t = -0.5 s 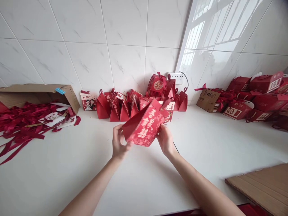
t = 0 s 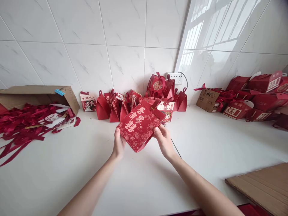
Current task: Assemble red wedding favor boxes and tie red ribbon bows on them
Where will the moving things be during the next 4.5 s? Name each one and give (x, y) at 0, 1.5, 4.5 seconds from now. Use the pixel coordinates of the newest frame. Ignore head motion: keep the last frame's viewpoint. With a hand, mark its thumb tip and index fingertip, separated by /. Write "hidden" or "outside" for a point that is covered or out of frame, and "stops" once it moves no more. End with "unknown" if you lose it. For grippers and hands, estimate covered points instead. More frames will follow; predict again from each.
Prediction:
left hand: (117, 125)/(128, 122) (140, 149)/(126, 127) (131, 135)/(137, 136)
right hand: (154, 126)/(149, 127) (155, 127)/(153, 122) (165, 121)/(158, 113)

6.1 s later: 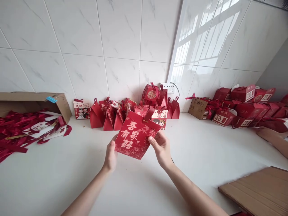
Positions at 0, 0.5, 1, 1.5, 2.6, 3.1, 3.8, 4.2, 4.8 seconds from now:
red floral triangular favor box with gold characters: (136, 136) (143, 140) (149, 147) (146, 143) (145, 138) (151, 147) (141, 139) stops
left hand: (112, 140)/(124, 133) (141, 162)/(129, 137) (142, 164)/(127, 142) (140, 161)/(128, 141) (140, 157)/(133, 140) (145, 163)/(136, 146) (140, 160)/(129, 139) (132, 165)/(138, 147) (125, 151)/(136, 142)
right hand: (149, 136)/(148, 131) (151, 134)/(151, 129) (154, 131)/(147, 126) (155, 130)/(150, 126) (158, 130)/(155, 129) unknown

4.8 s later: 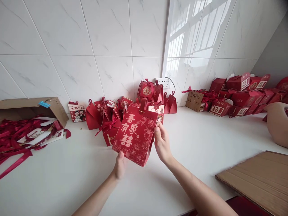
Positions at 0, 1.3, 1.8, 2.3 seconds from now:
red floral triangular favor box with gold characters: (135, 136) (134, 133) (147, 143) (137, 137)
left hand: (122, 149)/(134, 139) (132, 153)/(127, 138) (141, 157)/(132, 140) (138, 152)/(127, 136)
right hand: (155, 125)/(154, 132) (151, 126)/(148, 128) unknown

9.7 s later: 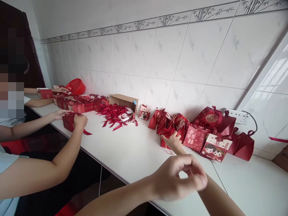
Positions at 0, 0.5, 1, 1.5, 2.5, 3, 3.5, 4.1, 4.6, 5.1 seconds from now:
red favor box with satin ribbon bow and gold emblem: (168, 139) (178, 146) (186, 158) (184, 165) (188, 156) (187, 158) (190, 154) (192, 154) (190, 155) (191, 157)
left hand: (207, 183)/(204, 184) (175, 152)/(174, 150) (168, 136)/(168, 135) (176, 146)/(177, 143) (179, 149)/(181, 144) (181, 149)/(179, 151) (184, 150)/(178, 154) (184, 149)/(179, 154) (181, 150)/(177, 155) (183, 152)/(179, 153)
right hand: (162, 134)/(175, 133) (177, 147)/(183, 138) (192, 159)/(196, 146) unknown

